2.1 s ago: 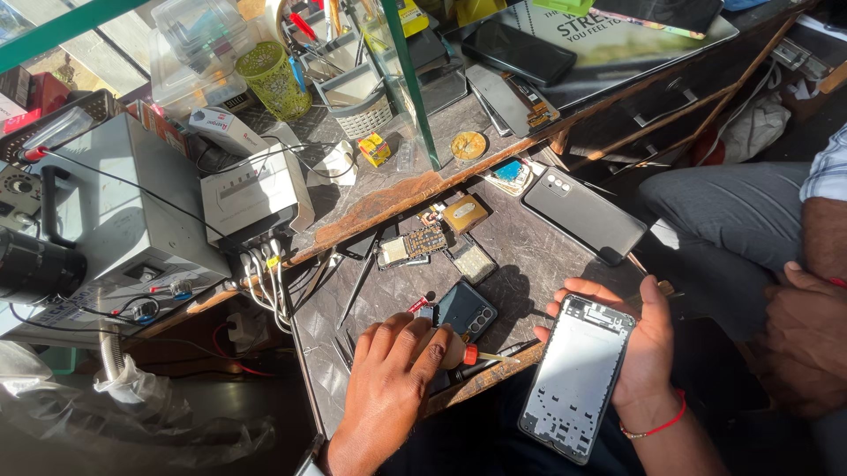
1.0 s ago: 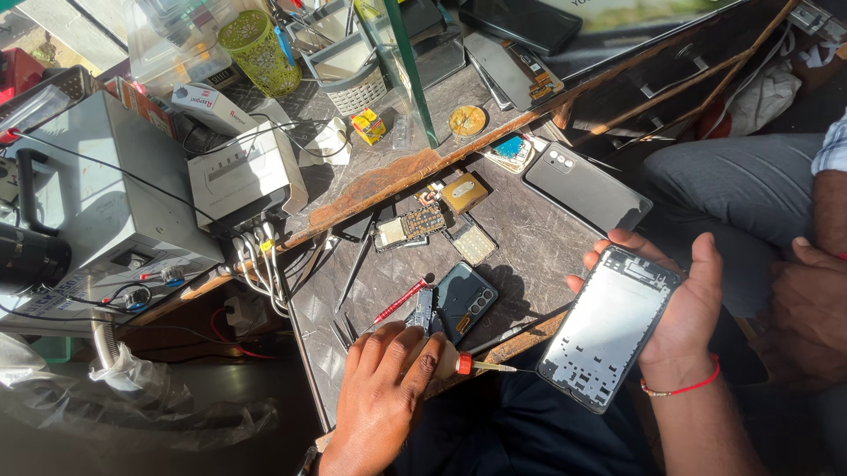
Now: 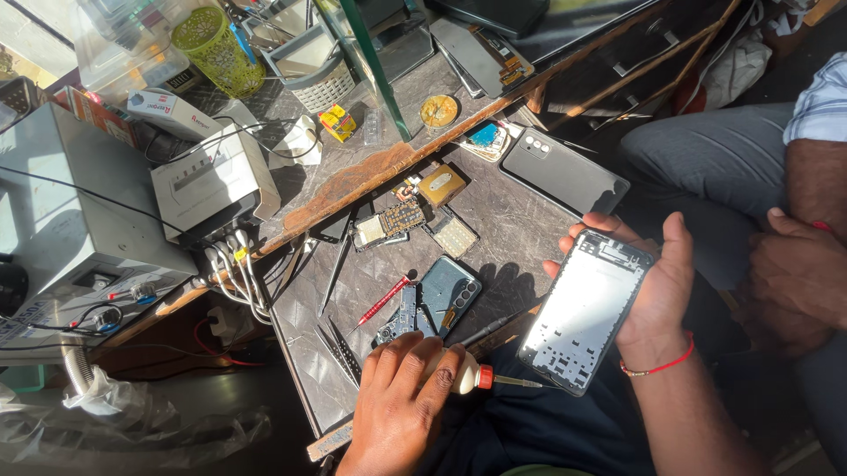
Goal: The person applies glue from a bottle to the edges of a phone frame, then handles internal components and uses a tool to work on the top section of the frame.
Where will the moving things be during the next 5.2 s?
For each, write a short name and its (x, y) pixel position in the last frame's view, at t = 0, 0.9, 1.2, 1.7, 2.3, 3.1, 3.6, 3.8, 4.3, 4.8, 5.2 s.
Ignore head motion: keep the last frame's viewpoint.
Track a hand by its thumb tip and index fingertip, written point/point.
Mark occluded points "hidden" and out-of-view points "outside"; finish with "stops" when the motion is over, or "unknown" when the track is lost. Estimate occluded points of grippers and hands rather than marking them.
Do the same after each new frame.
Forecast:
phone frame with silver plate: (585, 312) (587, 312) (583, 316) (581, 323) (571, 337) (561, 353) (557, 358) (554, 360) stops
white glue bottle with red cap: (461, 373) (482, 370) (488, 362) (495, 354) (496, 348) (497, 339) (497, 333) (497, 332) (497, 320) (493, 311) (494, 307)
left hand: (440, 385)/(459, 343) (464, 382)/(481, 343) (467, 374)/(487, 339) (476, 363)/(496, 327) (476, 358)/(496, 322) (479, 348)/(499, 314) (478, 344)/(498, 309) (478, 344)/(499, 307) (477, 336)/(497, 295) (470, 328)/(493, 283) (473, 321)/(494, 280)
right hand: (681, 215)/(591, 224) (683, 219)/(596, 227) (676, 223)/(591, 229) (672, 229)/(583, 233) (657, 238)/(569, 243) (639, 248)/(554, 258) (634, 251)/(548, 264) (632, 251)/(545, 265) (625, 251)/(538, 267) stops

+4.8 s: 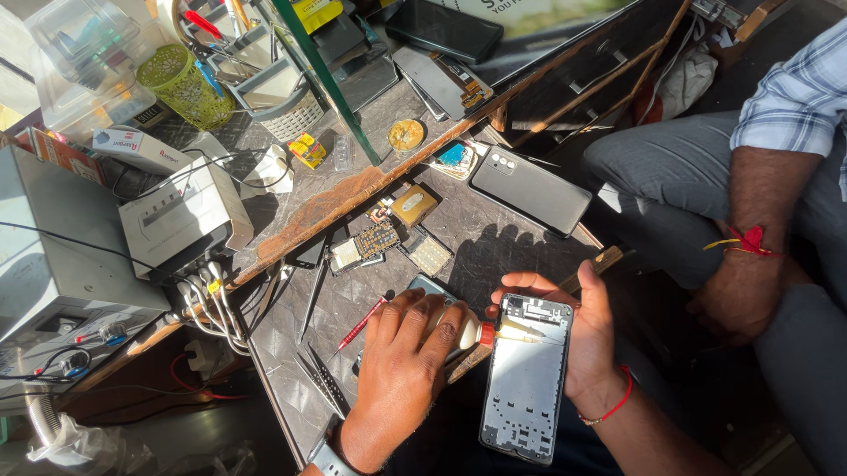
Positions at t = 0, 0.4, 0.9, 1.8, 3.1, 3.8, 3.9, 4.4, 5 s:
phone frame with silver plate: (525, 378) (523, 377) (523, 381) (526, 383) (543, 300) (539, 307) (537, 307) (501, 354) (509, 339)
white glue bottle with red cap: (464, 329) (465, 326) (466, 316) (466, 304) (261, 311) (272, 300) stops
thin metal pry tool: (312, 299) (312, 299) (312, 299) (312, 299) (312, 299) (315, 308) (304, 320) (453, 417) (501, 398)
left hand: (443, 348)/(462, 302) (445, 340)/(463, 299) (448, 331)/(459, 289) (447, 320)/(458, 274) (281, 336)/(256, 334) (298, 345)/(297, 340) (291, 353)/(291, 344) (479, 377)/(474, 375) (522, 356)/(519, 342)
right hand: (592, 263)/(505, 282) (591, 264)/(503, 284) (598, 265)/(501, 284) (597, 268)/(504, 285) (595, 233)/(546, 240) (601, 232)/(541, 243) (604, 232)/(542, 246) (554, 272)/(489, 290) (560, 278)/(500, 294)

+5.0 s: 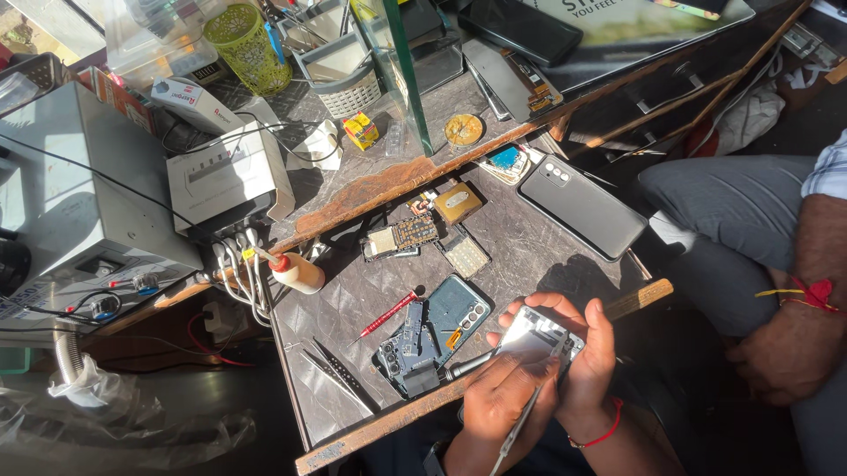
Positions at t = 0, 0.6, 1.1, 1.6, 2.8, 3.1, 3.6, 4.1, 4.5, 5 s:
phone frame with silver plate: (536, 354) (533, 353) (534, 354) (546, 367) (547, 363) (545, 362) (548, 362) (542, 376) (543, 374) (533, 385)
thin metal pry tool: (524, 414) (526, 414) (525, 414) (496, 396) (495, 392) (497, 393) (502, 401) (493, 394) (492, 397) (451, 420)
left hand: (554, 375)/(554, 361) (555, 377)/(557, 361) (558, 376)/(557, 361) (529, 359)/(527, 346) (525, 352)/(532, 349) (525, 353)/(532, 350) (532, 357)/(532, 352) (511, 348)/(509, 342) (511, 348)/(508, 343) (466, 361)/(468, 351)

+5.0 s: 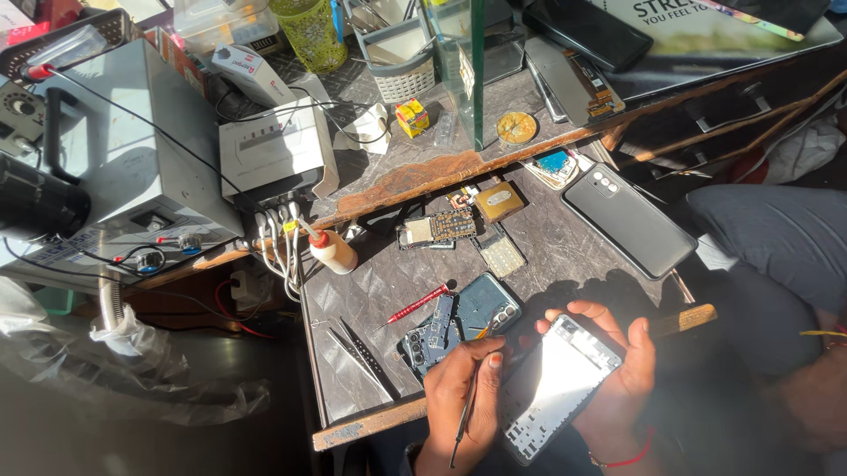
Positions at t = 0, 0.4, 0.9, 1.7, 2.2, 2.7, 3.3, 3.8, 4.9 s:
phone frame with silver plate: (557, 386) (529, 415) (574, 363) (582, 327) (582, 319) (576, 326) (579, 327) (577, 325) (570, 320)
white glue bottle with red cap: (333, 251) (333, 251) (333, 251) (333, 251) (333, 251) (345, 243) (357, 138) (286, 117) (234, 136)
thin metal pry tool: (467, 410) (475, 356) (378, 371) (373, 329) (374, 311) stops
left hand: (496, 353)/(498, 343) (514, 353)/(494, 344) (392, 340)/(381, 346) (340, 324)/(349, 298) (339, 335)/(313, 307) (355, 256)/(327, 237) (373, 147)/(344, 151) (299, 120)/(266, 113) (327, 167)/(266, 166)
right hand: (645, 320)/(573, 306) (595, 328)/(525, 325) (670, 283)/(591, 273) (668, 265)/(605, 268) (609, 253)/(588, 256) (655, 263)/(596, 268) (669, 259)/(602, 250) (657, 257)/(594, 253) (648, 258)/(588, 257)

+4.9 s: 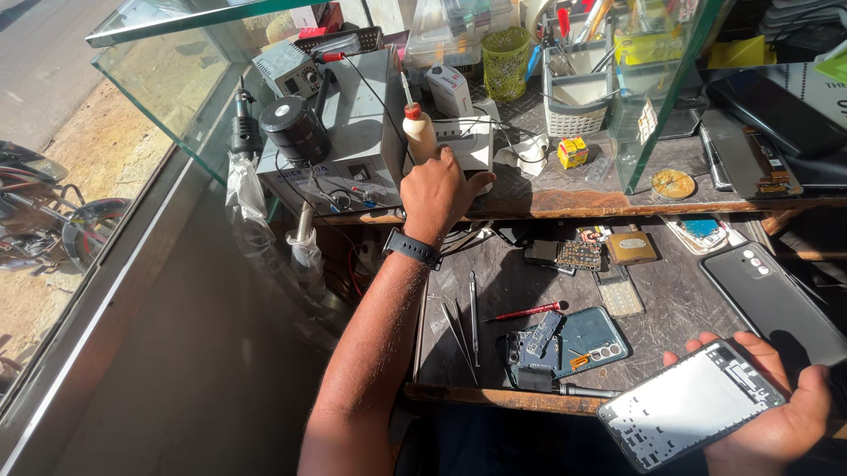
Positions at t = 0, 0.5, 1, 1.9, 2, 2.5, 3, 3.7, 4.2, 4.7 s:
phone frame with silver plate: (691, 405) (691, 408) (713, 418) (717, 412) (721, 413) (702, 443) (672, 468) (670, 475) outside (666, 472)
left hand: (495, 178)/(444, 164) (534, 316)/(504, 279) outside/(678, 438) outside outside (684, 398)/(693, 385) (673, 400)/(670, 390) (672, 415)/(695, 398) (678, 436)/(705, 412) (666, 405)/(690, 389)
right hand: (818, 373)/(735, 348) (819, 375)/(736, 344) outside/(775, 349) outside/(787, 347) outside/(793, 346) (840, 403)/(752, 367) (792, 445)/(706, 393) (791, 454)/(705, 399) (789, 446)/(700, 398) (788, 445)/(699, 394)

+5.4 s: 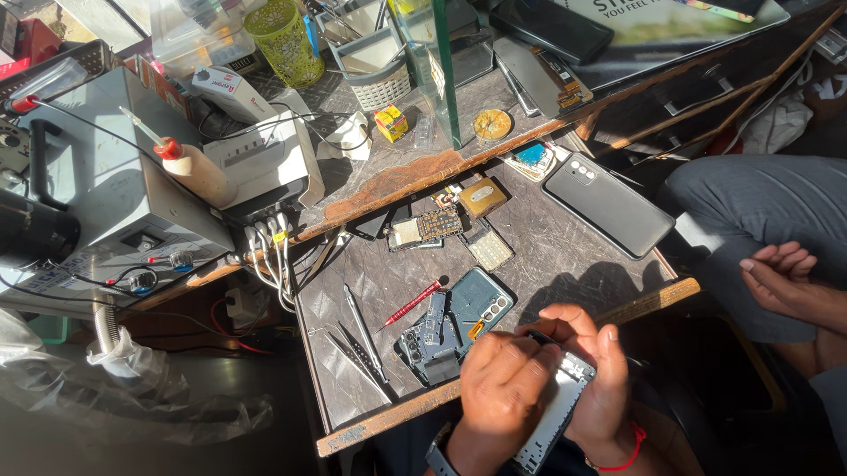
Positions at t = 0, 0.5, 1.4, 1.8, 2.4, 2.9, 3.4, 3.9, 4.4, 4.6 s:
phone frame with silver plate: (556, 402) (559, 404) (562, 361) (561, 359) (556, 366) (555, 363) (556, 363) (559, 362) (561, 395) (564, 393)
left hand: (549, 368)/(556, 349) (555, 373)/(557, 342) (584, 377)/(586, 362) (579, 390)/(586, 377) (571, 380)/(569, 376) (585, 388)/(581, 380) (587, 391)/(580, 390) (577, 374)/(573, 376) (538, 347)/(528, 348) (537, 357)/(534, 355)
right hand: (617, 328)/(542, 317) (649, 338)/(544, 318) (660, 341)/(540, 318) (660, 344)/(537, 319) (660, 351)/(535, 322) (664, 353)/(537, 322) (665, 359)/(543, 321) (662, 360)/(547, 321) (672, 370)/(555, 318) (675, 361)/(560, 318)

